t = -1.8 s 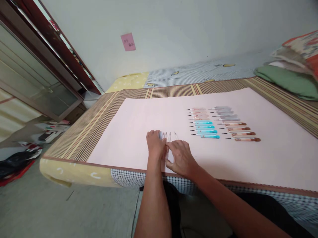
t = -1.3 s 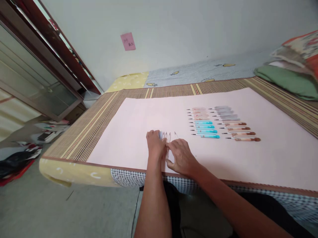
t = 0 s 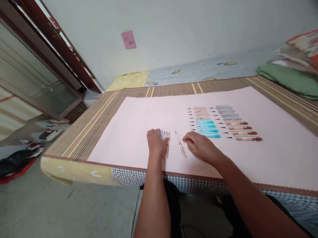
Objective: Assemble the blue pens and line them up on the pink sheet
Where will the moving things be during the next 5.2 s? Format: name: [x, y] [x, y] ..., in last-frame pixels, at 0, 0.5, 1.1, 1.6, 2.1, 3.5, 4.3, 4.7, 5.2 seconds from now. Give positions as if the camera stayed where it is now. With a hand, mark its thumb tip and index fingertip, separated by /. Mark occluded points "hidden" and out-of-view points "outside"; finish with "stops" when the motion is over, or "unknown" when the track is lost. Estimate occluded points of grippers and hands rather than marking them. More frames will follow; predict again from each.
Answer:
pale pink pen: [180, 144] [180, 144] [178, 144] [174, 146] [170, 147] [171, 143] [171, 141] [172, 146] [171, 146]
left hand: [167, 138]/[161, 130] [166, 138]/[161, 130] [166, 138]/[161, 130] [167, 138]/[160, 131] [164, 135]/[160, 129] [151, 128]/[151, 127] [151, 129]/[152, 127] [153, 130]/[153, 129] [166, 142]/[159, 132]
right hand: [188, 142]/[184, 143] [187, 158]/[182, 150] [183, 158]/[180, 148] [176, 162]/[175, 151] [172, 160]/[171, 151] [167, 158]/[166, 155] [165, 158]/[165, 157] [176, 148]/[170, 146] [171, 159]/[171, 151]

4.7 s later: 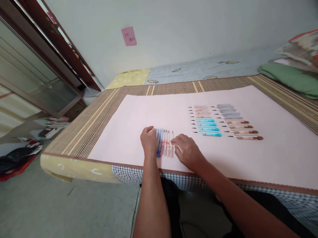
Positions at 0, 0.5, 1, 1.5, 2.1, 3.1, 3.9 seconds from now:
left hand: [154, 128]/[154, 127] [166, 140]/[160, 130] [165, 141]/[160, 130] [166, 141]/[161, 130] [167, 142]/[161, 130] [152, 127]/[149, 125] [140, 136]/[143, 135]
right hand: [176, 147]/[171, 144] [171, 157]/[172, 149] [170, 157]/[168, 151] [170, 155]/[168, 150] [175, 157]/[176, 149] [178, 152]/[174, 147] [198, 163]/[195, 163]

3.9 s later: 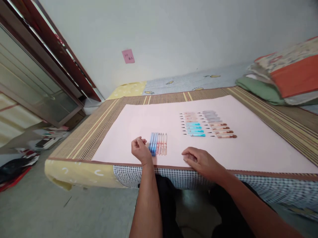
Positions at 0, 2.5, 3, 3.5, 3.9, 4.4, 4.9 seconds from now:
right hand: [186, 158]/[184, 158] [210, 199]/[210, 194] [199, 204]/[200, 200] [201, 202]/[202, 200] [202, 202]/[203, 200] [203, 200]/[204, 199] [203, 200]/[204, 199]

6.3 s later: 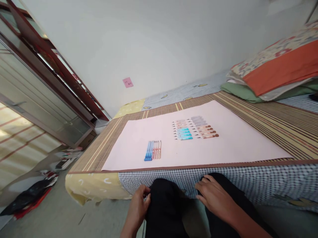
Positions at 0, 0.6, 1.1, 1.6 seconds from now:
left hand: [150, 194]/[151, 194] [152, 194]/[150, 198] [148, 229]/[143, 236] [167, 199]/[167, 184]

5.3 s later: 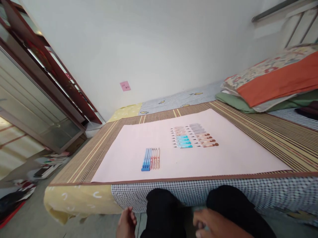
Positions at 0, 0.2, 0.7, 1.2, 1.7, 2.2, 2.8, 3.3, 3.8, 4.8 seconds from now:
light blue pen barrel: [185, 146] [185, 146] [185, 146] [184, 147] [184, 149] [185, 150] [177, 147] [170, 144] stops
turquoise pen cap: [188, 147] [188, 147] [188, 147] [188, 147] [186, 152] [187, 152] [187, 152] [187, 152] [186, 155] [185, 155]
left hand: [128, 201]/[131, 203] [133, 174]/[134, 178] [151, 141]/[151, 144] [164, 144]/[166, 145] [166, 144]/[167, 145] [169, 145]/[170, 146] [174, 143]/[174, 146] [167, 144]/[167, 144] stops
right hand: [204, 233]/[197, 229] [192, 161]/[189, 165] [188, 140]/[184, 140] [187, 146]/[185, 146] [192, 150]/[187, 148] [190, 149]/[187, 150] [180, 147]/[179, 146] [194, 148]/[192, 150] [193, 156]/[191, 156] [189, 145]/[189, 146]

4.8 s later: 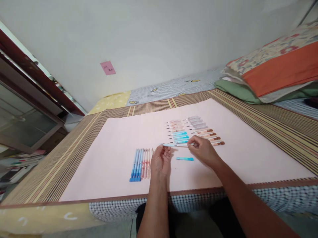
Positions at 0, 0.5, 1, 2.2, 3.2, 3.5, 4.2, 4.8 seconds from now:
thin pen refill: [182, 146] [184, 140] [180, 141] [180, 145] [181, 142] [185, 143] [183, 148] [182, 146]
right hand: [189, 145]/[189, 146] [195, 136]/[194, 138] [193, 139]/[190, 139] [190, 139]/[188, 146] [194, 138]/[194, 143] [193, 138]/[193, 143] [190, 142]/[191, 148] [190, 141]/[189, 145]

